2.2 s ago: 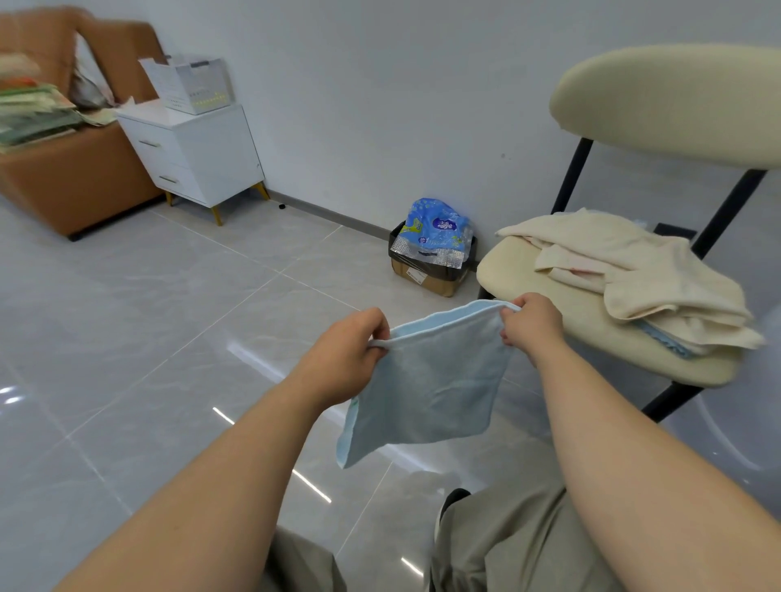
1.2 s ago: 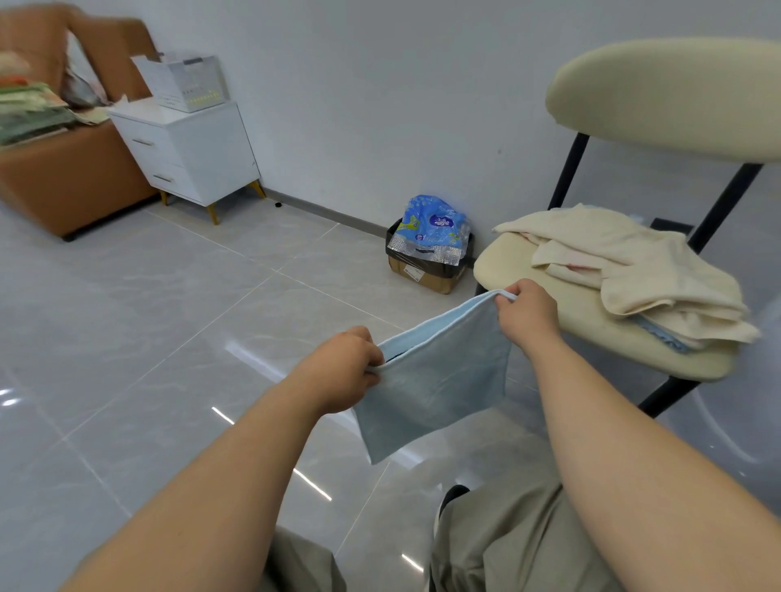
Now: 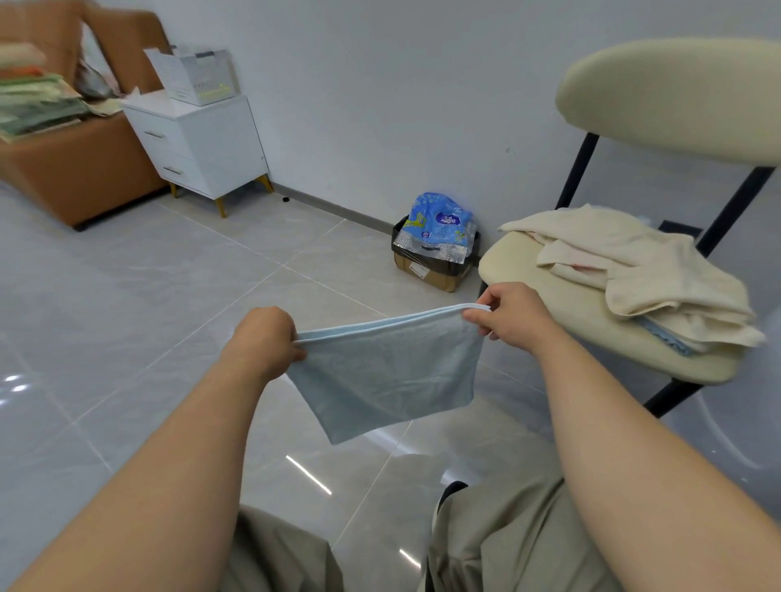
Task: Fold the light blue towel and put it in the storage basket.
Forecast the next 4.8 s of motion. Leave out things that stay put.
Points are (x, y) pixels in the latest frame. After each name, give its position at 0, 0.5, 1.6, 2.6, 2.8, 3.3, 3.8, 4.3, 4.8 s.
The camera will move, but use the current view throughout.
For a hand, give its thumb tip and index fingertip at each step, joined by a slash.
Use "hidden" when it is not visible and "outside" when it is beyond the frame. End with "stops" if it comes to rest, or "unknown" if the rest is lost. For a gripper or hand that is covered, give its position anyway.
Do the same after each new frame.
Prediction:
light blue striped towel: (388, 372) (393, 380) (378, 393) (393, 374) (396, 379) (377, 388) (372, 365) (391, 374) (402, 369)
left hand: (297, 348)/(288, 351) (305, 350)/(279, 353) (283, 361)/(275, 364) (380, 337)/(380, 315) (385, 349)/(385, 310) (381, 320)/(378, 309) (331, 307)/(332, 301) (343, 317)/(346, 310) (367, 326)/(368, 319)
right hand: (466, 314)/(478, 317) (473, 311)/(488, 315) (473, 358)/(478, 354) (403, 325)/(395, 327) (404, 324)/(392, 320) (393, 322)/(399, 323) (405, 332)/(434, 341) (421, 299)/(453, 320) (443, 316)/(442, 313)

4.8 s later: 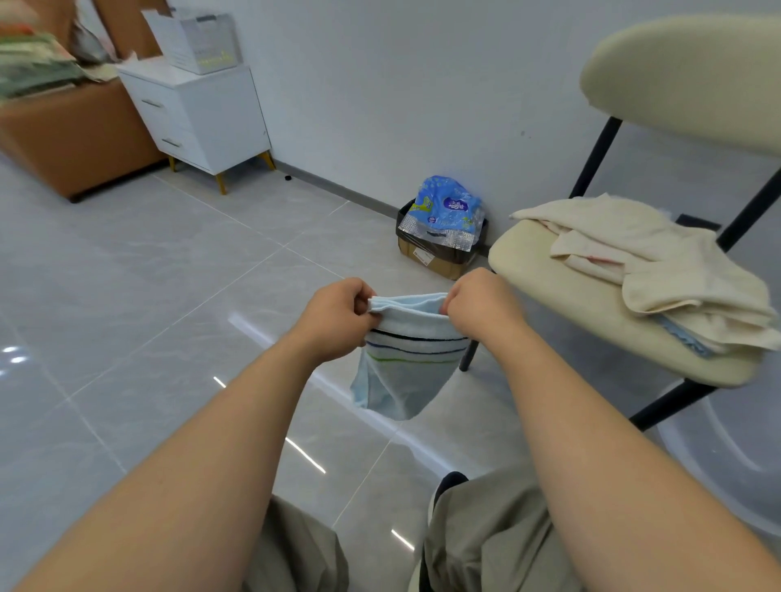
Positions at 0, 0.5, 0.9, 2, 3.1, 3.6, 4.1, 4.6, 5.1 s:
light blue striped towel: (408, 360) (393, 381) (387, 364) (408, 317) (418, 337) (416, 338) (396, 308) (402, 317) (388, 302)
left hand: (373, 314)/(374, 307) (389, 319)/(388, 311) (382, 345)/(374, 318) (315, 372)/(331, 365) (318, 382)/(310, 381) (301, 377)/(317, 364) (272, 295)/(279, 293) (313, 301)/(317, 311) (263, 259)/(270, 271)
right hand: (452, 305)/(451, 303) (418, 320)/(395, 285) (411, 293)/(403, 291) (482, 249)/(472, 244) (501, 257)/(494, 254) (513, 266)/(506, 268) (518, 246)/(514, 257) (512, 244)/(515, 260) (505, 232)/(500, 254)

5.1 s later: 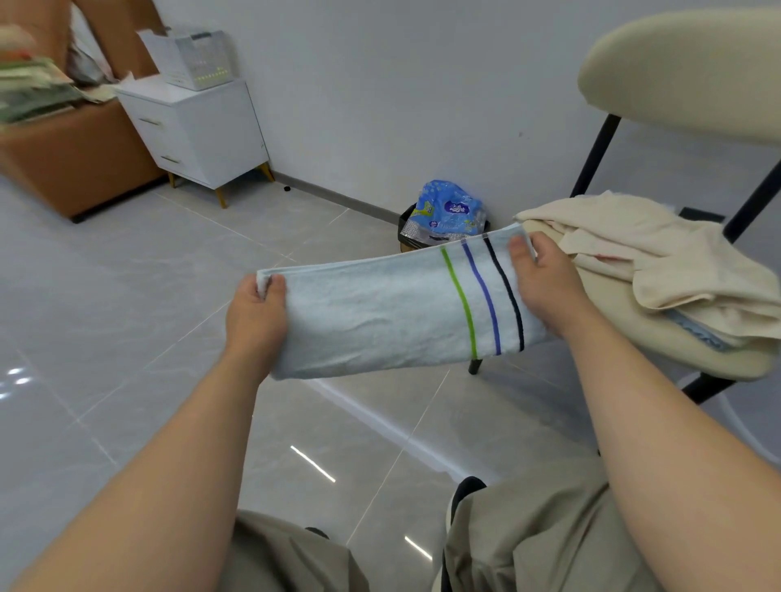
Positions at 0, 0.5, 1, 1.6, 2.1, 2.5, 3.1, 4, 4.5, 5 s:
light blue striped towel: (400, 310) (414, 320) (415, 304) (409, 312) (412, 350) (409, 362) (419, 363) (408, 336) (420, 321) (425, 323)
left hand: (274, 273)/(280, 284) (313, 309)/(317, 319) (289, 272)/(290, 288) (289, 275)/(301, 289) (331, 292)/(333, 312) (400, 297)/(388, 316) (439, 352)/(422, 329) (374, 300)/(369, 301) (381, 285)/(390, 297) (399, 291)/(403, 316)
right hand: (515, 235)/(510, 256) (523, 234)/(519, 258) (535, 233)/(527, 257) (528, 235)/(521, 258) (489, 287)/(490, 302) (427, 310)/(420, 283) (439, 309)/(418, 281) (426, 278)/(423, 279) (457, 249)/(453, 268) (461, 259)/(463, 279)

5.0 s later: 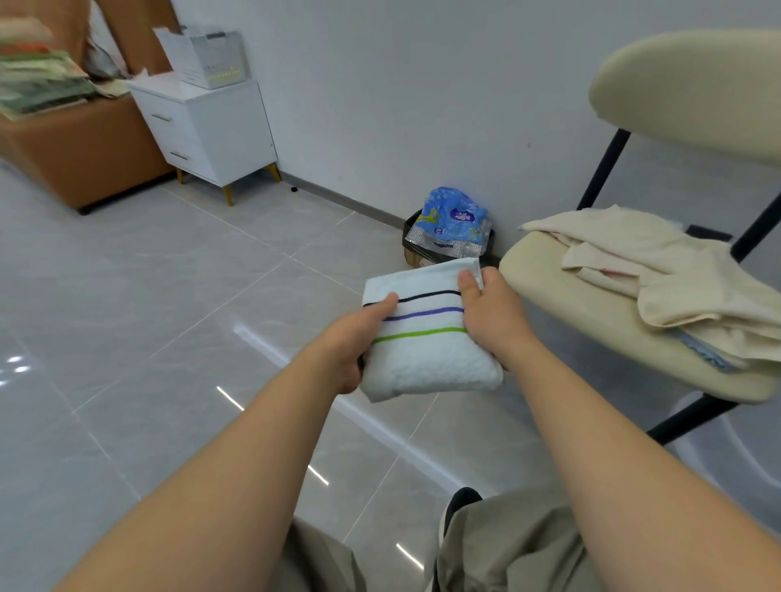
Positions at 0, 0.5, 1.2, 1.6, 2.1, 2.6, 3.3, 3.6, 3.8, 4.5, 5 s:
light blue striped towel: (427, 331) (433, 327) (428, 305) (416, 320) (419, 279) (430, 292) (412, 292) (387, 357) (390, 333) outside outside
left hand: (402, 298)/(404, 323) (407, 306)/(405, 328) (394, 285)/(391, 302) (391, 302)/(400, 312) (380, 289)/(393, 269) (383, 295)/(402, 260) (367, 294)/(384, 260) (348, 303)/(369, 332) (373, 317)/(366, 315) outside outside
right hand: (466, 268)/(466, 288) (475, 262)/(478, 280) (468, 263)/(473, 276) (442, 296)/(434, 305) (454, 292)/(444, 253) (491, 261)/(451, 256) (471, 257)/(432, 257) (421, 314)/(421, 332) (405, 308)/(417, 316) outside outside

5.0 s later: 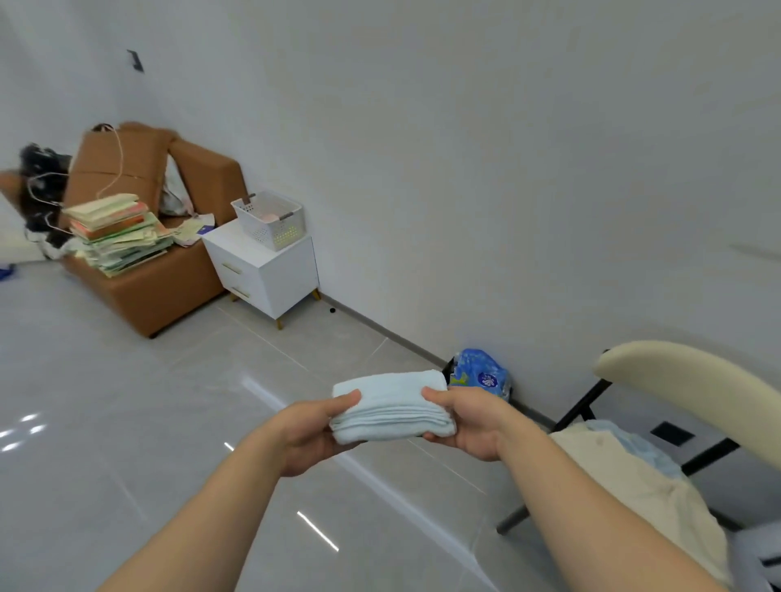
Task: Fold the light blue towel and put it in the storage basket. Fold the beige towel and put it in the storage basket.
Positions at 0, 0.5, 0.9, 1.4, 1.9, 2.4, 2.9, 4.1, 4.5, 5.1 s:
light blue striped towel: (392, 406) (326, 278) (270, 216) (248, 168) (252, 164) (251, 172) (255, 195) (254, 214) (253, 208) (240, 163)
left hand: (363, 400)/(366, 410) (299, 277)/(303, 286) (247, 217)/(253, 226) (230, 166)/(236, 173) (241, 165)/(244, 169) (236, 179)/(242, 172) (241, 202)/(245, 200) (248, 219)/(254, 221) (245, 216)/(251, 216) (234, 168)/(229, 166)
right hand: (421, 396)/(415, 403) (346, 275)/(345, 284) (286, 210)/(286, 218) (266, 169)/(265, 174) (268, 165)/(269, 168) (269, 171)/(267, 177) (263, 201)/(262, 197) (256, 219)/(262, 215) (256, 208)/(261, 208) (260, 165)/(260, 170)

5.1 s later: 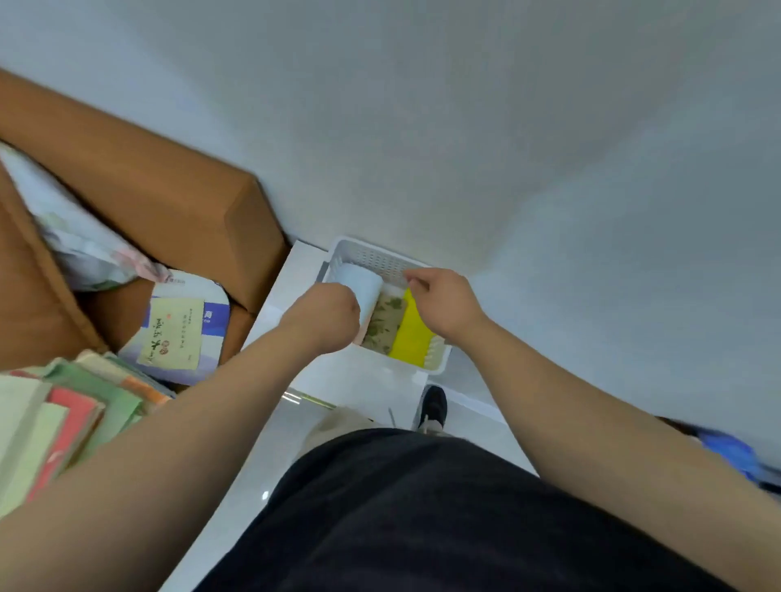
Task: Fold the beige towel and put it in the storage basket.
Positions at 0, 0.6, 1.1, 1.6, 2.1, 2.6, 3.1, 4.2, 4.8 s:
left hand: (342, 310)/(341, 327) (759, 453)/(723, 452) outside outside outside outside outside outside outside
right hand: (416, 282)/(404, 279) outside outside outside outside outside outside outside outside

